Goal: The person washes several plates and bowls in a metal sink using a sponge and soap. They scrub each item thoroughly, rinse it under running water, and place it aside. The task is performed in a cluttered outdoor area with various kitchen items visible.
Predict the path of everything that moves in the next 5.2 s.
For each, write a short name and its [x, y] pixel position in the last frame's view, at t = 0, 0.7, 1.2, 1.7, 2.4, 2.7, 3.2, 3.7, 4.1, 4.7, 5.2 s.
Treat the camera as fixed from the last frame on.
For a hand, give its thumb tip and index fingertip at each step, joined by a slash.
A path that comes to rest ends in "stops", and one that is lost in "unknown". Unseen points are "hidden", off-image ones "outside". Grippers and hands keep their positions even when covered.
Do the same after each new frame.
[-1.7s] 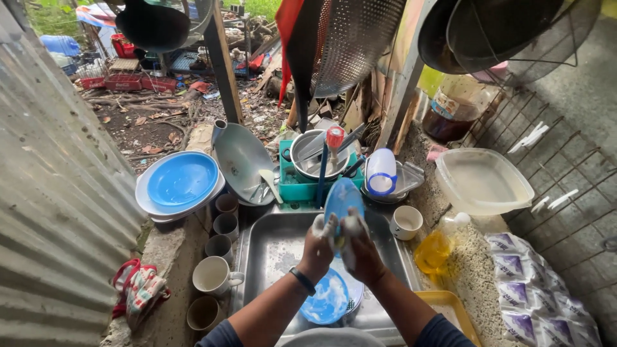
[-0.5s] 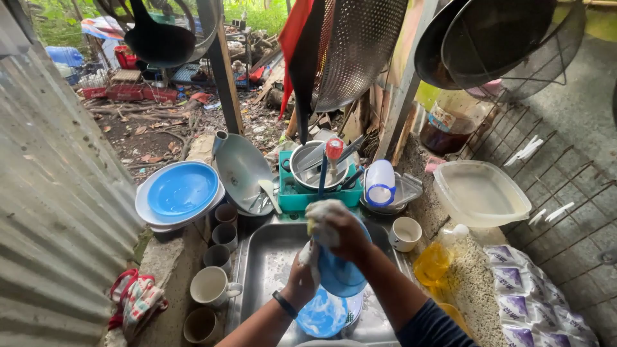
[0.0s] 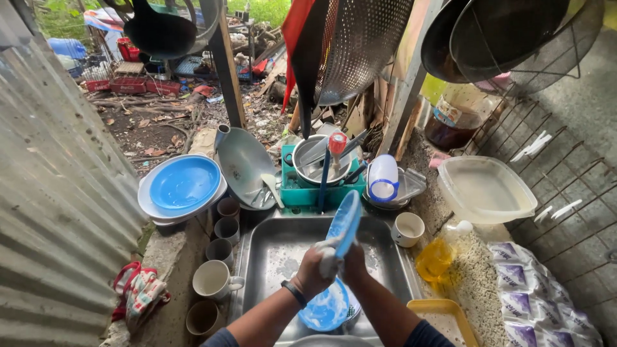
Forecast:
yellow-green soapy sponge: [344, 247] [369, 270] [359, 278] [353, 277] [352, 233] [318, 227] [320, 247] [325, 233] [354, 227] [353, 217] [352, 232]
blue plastic plate: [344, 226] [320, 293] [320, 300] stops
blue plastic plate: [184, 183] [184, 183] [184, 183] [179, 181] [266, 200] [335, 247] [331, 247] [343, 250] [336, 247] [333, 237] [328, 241]
left hand: [345, 262]/[345, 251] [320, 306]/[316, 305] [207, 200]/[200, 193] [147, 191]/[145, 190] [241, 193]/[238, 184] [304, 226]/[306, 221] [309, 229]/[309, 222] [318, 233]/[319, 222] [319, 220]/[321, 229] [317, 226]/[318, 219] [301, 225]/[307, 222]
right hand: [345, 233]/[343, 235] [357, 266]/[361, 272] [354, 276]/[354, 280] [350, 288]/[349, 277] [355, 242]/[352, 226] [319, 240]/[319, 231] [319, 248]/[318, 241] [326, 234]/[326, 229] [353, 235]/[353, 228] [351, 216]/[356, 212] [349, 236]/[352, 234]

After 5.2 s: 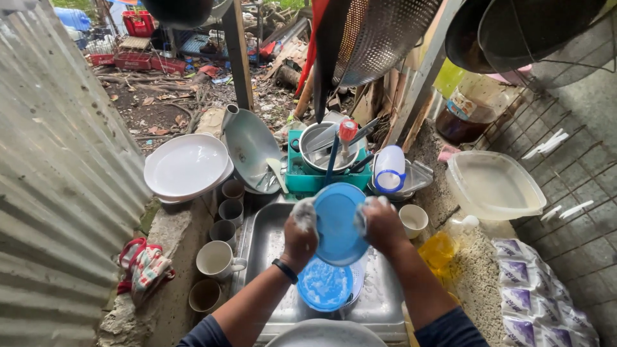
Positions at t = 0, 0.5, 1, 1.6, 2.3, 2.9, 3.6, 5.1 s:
yellow-green soapy sponge: [361, 218] [360, 220] [330, 252] [383, 198] [359, 192] [326, 217] [372, 216] [355, 204]
blue plastic plate: [340, 224] [338, 226] [346, 225] [347, 222] [346, 228] [349, 227] [336, 206] [343, 235]
left hand: [312, 208]/[317, 205] [311, 204]/[315, 212] [308, 203]/[316, 204] [349, 236]/[341, 203] [346, 248]/[343, 241] [339, 239]/[337, 233] [301, 206]/[323, 195] [317, 224]/[331, 218]
right hand: [357, 222]/[360, 220] [356, 225]/[357, 225] [332, 258]/[326, 251] [373, 200]/[381, 193] [349, 195]/[350, 197] [316, 234]/[318, 226] [368, 229]/[370, 212] [351, 213]/[350, 196]

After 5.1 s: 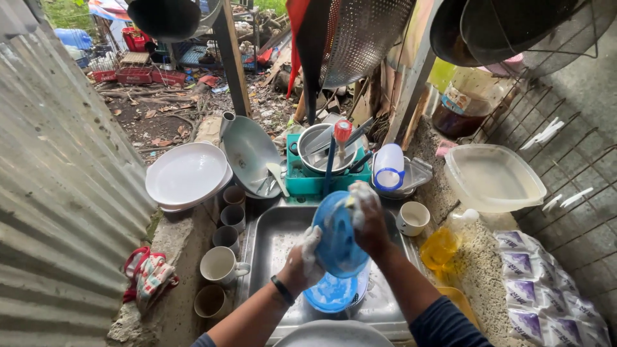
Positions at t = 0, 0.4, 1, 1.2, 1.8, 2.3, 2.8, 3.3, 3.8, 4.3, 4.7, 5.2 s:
yellow-green soapy sponge: [353, 203] [347, 241] [369, 276] [372, 276] [364, 280] [360, 279] [358, 280] [362, 271] [327, 212] [325, 223] [326, 228] [338, 222]
blue plastic plate: [340, 234] [324, 208] [326, 272] [308, 276] stops
round white plate: [186, 173] [186, 173] [186, 173] [186, 173] [185, 175] [170, 176] [149, 153] [156, 142] [302, 219] [342, 251] [343, 258] [343, 259]
left hand: [316, 225]/[330, 219] [316, 244]/[303, 219] [322, 290]/[322, 283] [259, 207]/[253, 203] [152, 200]/[148, 202] [133, 195]/[126, 191] [121, 159]/[116, 137] [120, 160]/[108, 142] [272, 225]/[266, 201] [309, 246]/[306, 225] [313, 249]/[313, 230] [318, 253]/[320, 234]
right hand: [350, 212]/[348, 196] [348, 244]/[342, 232] [351, 274]/[358, 278] [352, 278]/[370, 281] [354, 290]/[361, 288] [354, 286]/[357, 281] [352, 288]/[355, 282] [356, 273]/[357, 271] [331, 224]/[337, 205] [324, 234]/[330, 230] [327, 237]/[331, 227] [341, 228]/[344, 220]

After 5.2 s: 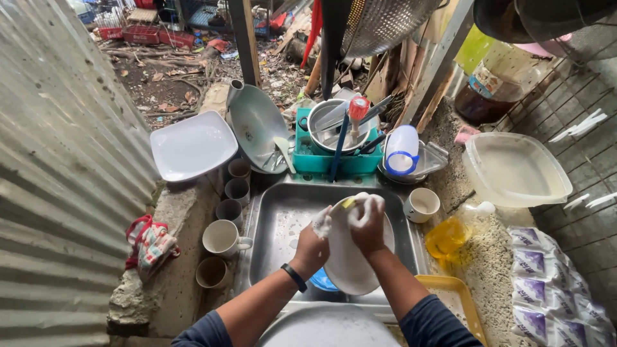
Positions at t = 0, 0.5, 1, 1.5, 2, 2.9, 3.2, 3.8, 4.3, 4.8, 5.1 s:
yellow-green soapy sponge: [351, 204] [327, 233] [333, 214] [334, 206] [336, 238] [364, 207] [328, 222] [349, 216] [329, 201] [354, 234] [335, 206]
round white plate: [357, 245] [350, 232] [354, 240] [352, 232] [328, 202] [330, 211] [348, 216] [332, 216] [355, 226] [332, 208] [357, 230]
left hand: [328, 235]/[331, 216] [315, 222]/[317, 206] [311, 227]/[315, 210] [309, 223]/[313, 200] [291, 191]/[292, 178] [288, 204]/[293, 186] [301, 204]/[306, 194] [291, 209]/[295, 197] [310, 215]/[313, 211] [295, 195]/[295, 185] [316, 214]/[321, 201]
right hand: [353, 211]/[357, 203] [318, 240]/[321, 232] [328, 220]/[335, 216] [334, 206]/[334, 201] [336, 240]/[336, 232] [360, 212]/[362, 213] [324, 231]/[328, 225] [347, 219]/[344, 212] [327, 210]/[330, 200] [356, 238]/[356, 231] [328, 211]/[334, 204]

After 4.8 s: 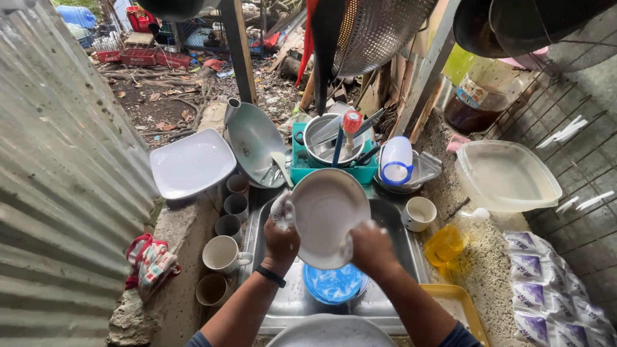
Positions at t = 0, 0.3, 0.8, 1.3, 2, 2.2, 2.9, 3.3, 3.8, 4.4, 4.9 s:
yellow-green soapy sponge: [351, 244] [331, 216] [335, 265] [395, 202] [332, 214] [359, 201] [321, 231] [364, 213] [353, 200] [376, 229] [365, 202]
round white plate: [329, 218] [353, 239] [337, 231] [342, 236] [349, 241] [348, 239] [345, 212] [343, 215] [335, 216] [331, 200] [345, 220]
left hand: [292, 206]/[292, 196] [313, 225]/[317, 211] [295, 213]/[300, 205] [306, 239]/[311, 224] [329, 240]/[334, 238] [336, 245]/[338, 240] [320, 219]/[317, 216] [323, 215]/[321, 217] [312, 243]/[303, 210] [281, 203]/[298, 202] [335, 241]/[323, 249]
right hand: [353, 248]/[353, 241] [324, 221]/[331, 214] [341, 278]/[333, 266] [371, 202]/[388, 192] [333, 261]/[327, 224] [346, 210]/[353, 191] [315, 254]/[310, 244] [357, 222]/[361, 206] [345, 212]/[348, 195] [367, 234]/[384, 214] [349, 202]/[361, 187]

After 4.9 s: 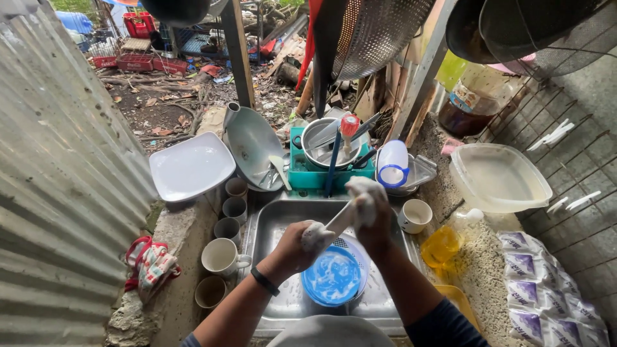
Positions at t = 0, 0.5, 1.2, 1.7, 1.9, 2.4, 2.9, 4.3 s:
yellow-green soapy sponge: [361, 200] [346, 210] [372, 263] [373, 274] [370, 267] [371, 271] [368, 273] [345, 243]
round white plate: [341, 220] [329, 244] [334, 264] [331, 276] stops
square white plate: [192, 167] [192, 167] [192, 167] [192, 167] [190, 167] [190, 166] [190, 168] [299, 228]
left hand: [332, 239]/[320, 247] [322, 247]/[318, 251] [319, 294]/[318, 291] [180, 193]/[162, 189] [166, 200]/[167, 205] [173, 197]/[166, 198] [180, 198]/[182, 201] [293, 263]/[297, 264]
right hand: [345, 201]/[357, 186] [337, 214]/[337, 205] [353, 272]/[355, 268] [366, 281]/[371, 279] [366, 273]/[371, 267] [365, 275]/[367, 266] [359, 277]/[363, 266] [340, 226]/[327, 218]

